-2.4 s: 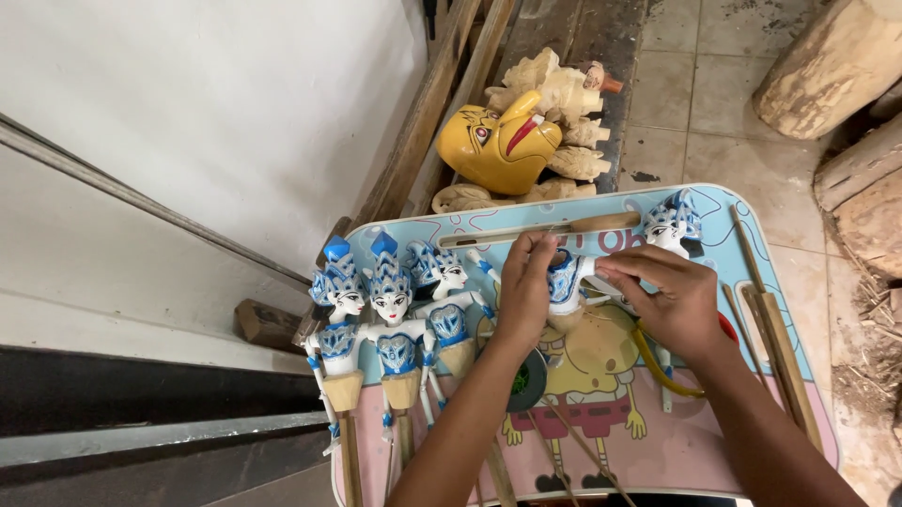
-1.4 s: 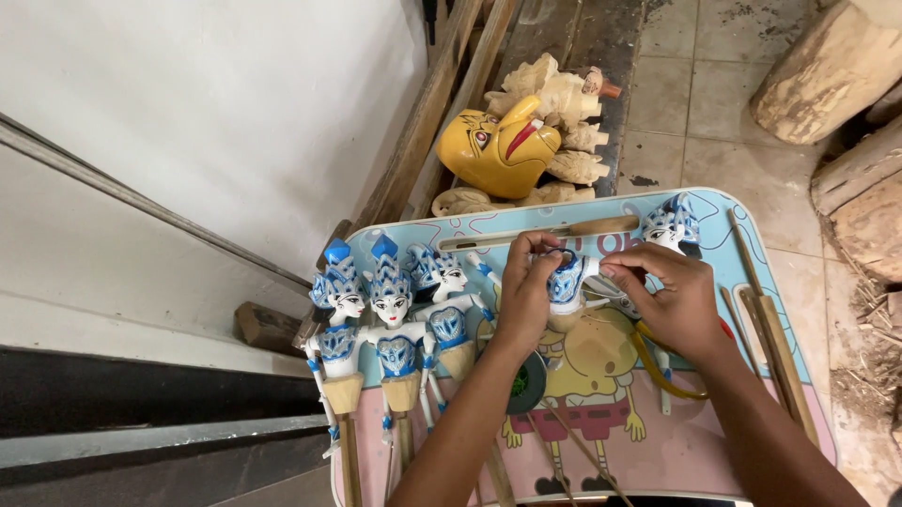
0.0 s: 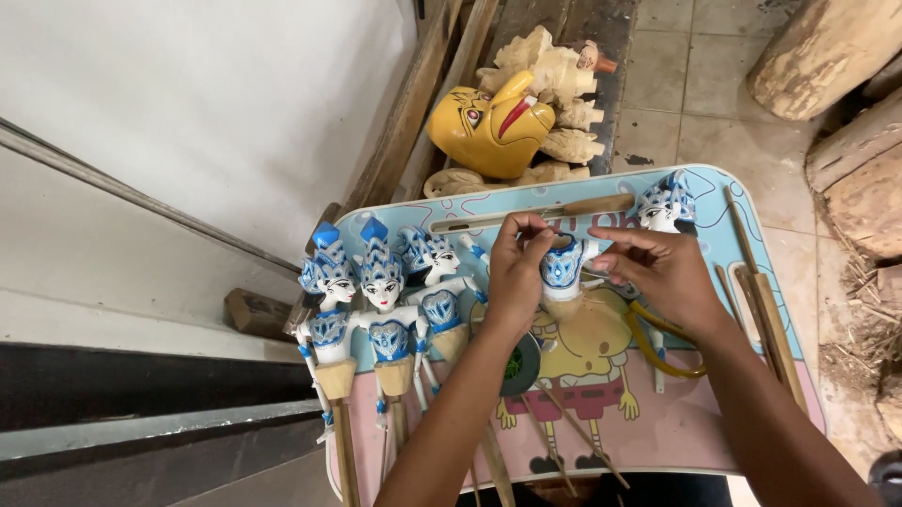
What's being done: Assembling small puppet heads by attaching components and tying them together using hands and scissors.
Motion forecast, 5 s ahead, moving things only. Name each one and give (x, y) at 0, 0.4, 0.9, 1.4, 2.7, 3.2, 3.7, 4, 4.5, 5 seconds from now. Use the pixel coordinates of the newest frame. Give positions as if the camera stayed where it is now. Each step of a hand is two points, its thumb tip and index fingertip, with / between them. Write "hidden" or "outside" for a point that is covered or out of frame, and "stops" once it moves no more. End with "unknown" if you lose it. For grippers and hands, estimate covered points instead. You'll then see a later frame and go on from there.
blue and white puppet torso: (561, 275) (576, 277) (583, 281) (583, 280) (588, 289) (588, 293) (589, 293) (584, 282) (582, 265) (589, 267)
left hand: (550, 231)/(546, 229) (561, 236)/(564, 241) (562, 245)/(569, 254) (570, 243)/(570, 246) (573, 246)/(579, 259) (591, 256)/(586, 262) (590, 256)/(578, 254) (575, 252)/(576, 253) (589, 273)/(588, 257) (590, 281)/(587, 266)
right hand: (600, 263)/(595, 234) (604, 259)/(601, 234) (606, 264)/(597, 239) (617, 252)/(610, 244) (612, 264)/(596, 242) (618, 264)/(603, 250) (616, 262)/(602, 249) (627, 254)/(607, 237) (637, 250)/(622, 238) (637, 252)/(625, 246)

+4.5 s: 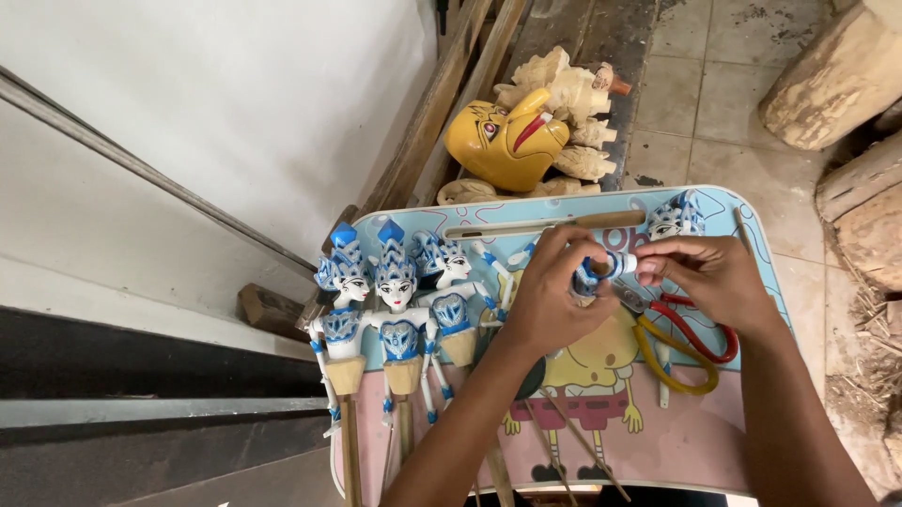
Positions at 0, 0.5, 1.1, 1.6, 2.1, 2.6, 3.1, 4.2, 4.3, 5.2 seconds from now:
blue and white puppet torso: (595, 276) (602, 278) (606, 274) (612, 272) (612, 275) (616, 272) (606, 263) (608, 269) (617, 263) (626, 265)
white string: hidden hidden hidden hidden hidden hidden hidden (557, 230) (559, 231) (576, 228)
left hand: (602, 283)/(602, 267) (603, 291)/(601, 276) (604, 286)/(602, 275) (609, 275)/(598, 266) (590, 288)/(608, 276) (604, 281)/(597, 267) (587, 264)/(585, 260) (538, 225)/(549, 217) (535, 230)/(545, 213) (561, 230)/(560, 230)
right hand: (649, 264)/(634, 252) (649, 266)/(637, 260) (642, 273)/(630, 252) (634, 280)/(624, 253) (629, 281)/(622, 257) (635, 277)/(624, 250) (638, 264)/(628, 261) (645, 255)/(634, 235) (656, 244)/(647, 226) (667, 233)/(654, 224)

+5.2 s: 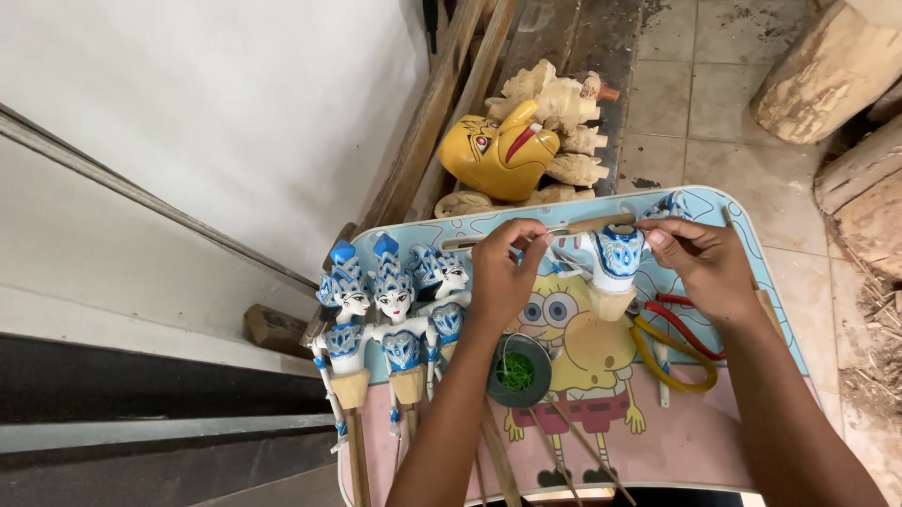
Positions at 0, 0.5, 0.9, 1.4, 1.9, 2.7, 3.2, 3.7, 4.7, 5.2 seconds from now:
blue and white puppet torso: (615, 268) (612, 271) (605, 279) (589, 287) (580, 281) (578, 283) (580, 284) (577, 286) (583, 284) (588, 283)
white string: (564, 234) (512, 244) (535, 243) (538, 255) (538, 248) (561, 271) (576, 264) (603, 259) (591, 276) (594, 275)
left hand: (548, 236)/(548, 237) (517, 224)/(522, 221) (540, 234)/(540, 225) (561, 250)/(562, 241) (549, 234)/(559, 233) (583, 266)/(586, 260) (581, 269)/(584, 255) (570, 261)/(587, 257) (580, 282)/(586, 255) (583, 288)/(587, 255)
right hand: (653, 235)/(641, 226) (650, 237)/(639, 229) (639, 245)/(628, 234) (619, 257)/(607, 248) (611, 266)/(601, 251) (614, 267)/(601, 248) (631, 249)/(631, 233) (639, 268)/(636, 228) (632, 265)/(619, 238) (617, 274)/(610, 248)

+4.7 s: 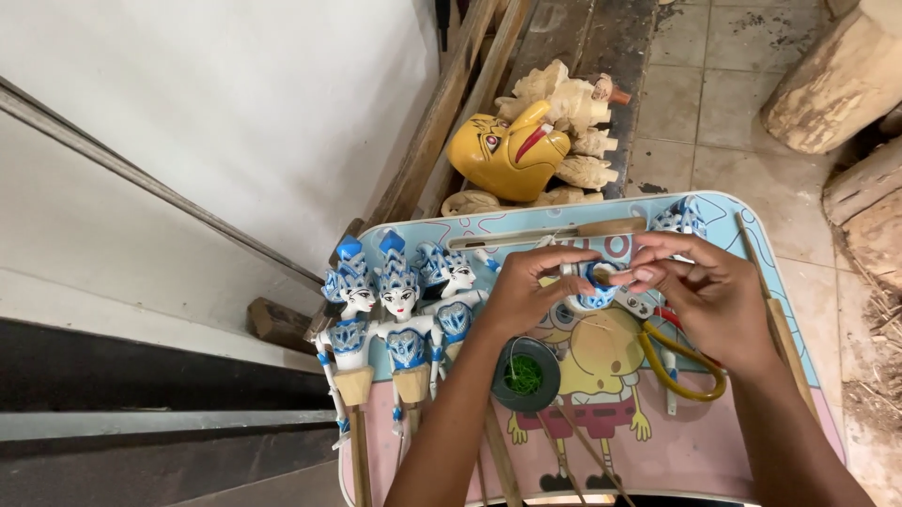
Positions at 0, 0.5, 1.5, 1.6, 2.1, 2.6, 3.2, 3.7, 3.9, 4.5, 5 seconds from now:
left hand: (592, 285)/(598, 258) (595, 291)/(599, 258) (600, 294)/(603, 262) (599, 295)/(604, 261) (599, 295)/(603, 262) (600, 297)/(604, 263) (602, 300)/(606, 267) (601, 300)/(604, 265) (603, 301)/(608, 267) (608, 302)/(613, 268) (609, 304)/(614, 269)
right hand: (646, 269)/(633, 242) (630, 278)/(623, 251) (634, 281)/(635, 265) (633, 281)/(632, 260) (621, 286)/(613, 277) (618, 282)/(616, 278) (624, 292)/(607, 278) (616, 306)/(610, 296) (614, 291)/(610, 293) (617, 288)/(610, 281) (635, 291)/(630, 281)

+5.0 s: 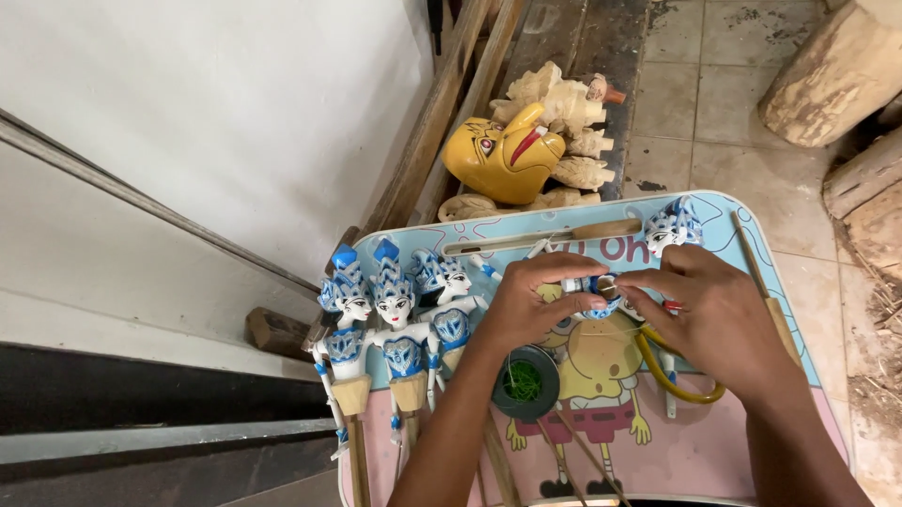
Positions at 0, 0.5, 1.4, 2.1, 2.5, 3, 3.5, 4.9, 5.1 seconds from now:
white string: (606, 286) hidden hidden hidden (604, 275) (603, 270) hidden (586, 271) (594, 268)
small thin wooden pin: (605, 332) (605, 332) (605, 332) (605, 332) (605, 332) (588, 334) (606, 318) (618, 306) (621, 306)
left hand: (603, 305)/(607, 270) (604, 308)/(609, 274) (602, 307)/(606, 271) (601, 292)/(602, 278) (593, 282)/(601, 278) (593, 280)/(605, 277) (594, 279)/(602, 273) (578, 269)/(588, 252) (599, 283)/(596, 266)
right hand: (629, 292)/(624, 281) (619, 303)/(611, 284) (612, 302)/(599, 296) (607, 284)/(598, 280) (617, 294)/(616, 262) (608, 344)/(595, 330) (613, 304)/(604, 295) (598, 279)/(591, 274) (600, 277)/(593, 274)

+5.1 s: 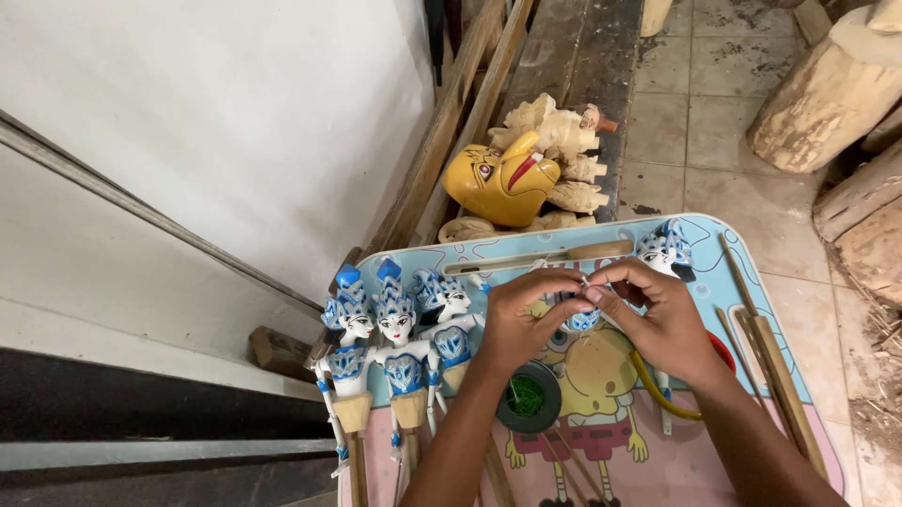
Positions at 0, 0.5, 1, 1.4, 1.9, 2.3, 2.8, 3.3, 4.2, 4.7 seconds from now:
white string: (585, 284) (589, 286) (585, 280) (572, 278) (557, 275) (555, 270) (551, 271) (558, 270) (565, 274) (561, 268)
small thin wooden pin: (612, 321) (613, 322) (607, 334) (590, 316) (587, 308) (587, 301) (588, 304) hidden hidden hidden
left hand: (590, 298)/(587, 282) (589, 297)/(594, 291) (561, 289)/(588, 275) (565, 283)/(577, 272) (543, 271)/(549, 265) (538, 272)/(544, 267) (529, 267)/(533, 259) (557, 279)/(561, 274) (556, 271)/(563, 260) (560, 276)/(560, 277)
right hand: (591, 293)/(585, 291) (592, 288)/(586, 288) (585, 292)/(579, 292) (581, 285)/(572, 282) (573, 281)/(557, 269) (575, 276)/(567, 254) (573, 276)/(563, 271) (570, 275)/(559, 265) (571, 268)/(564, 268) (570, 266)/(566, 263)

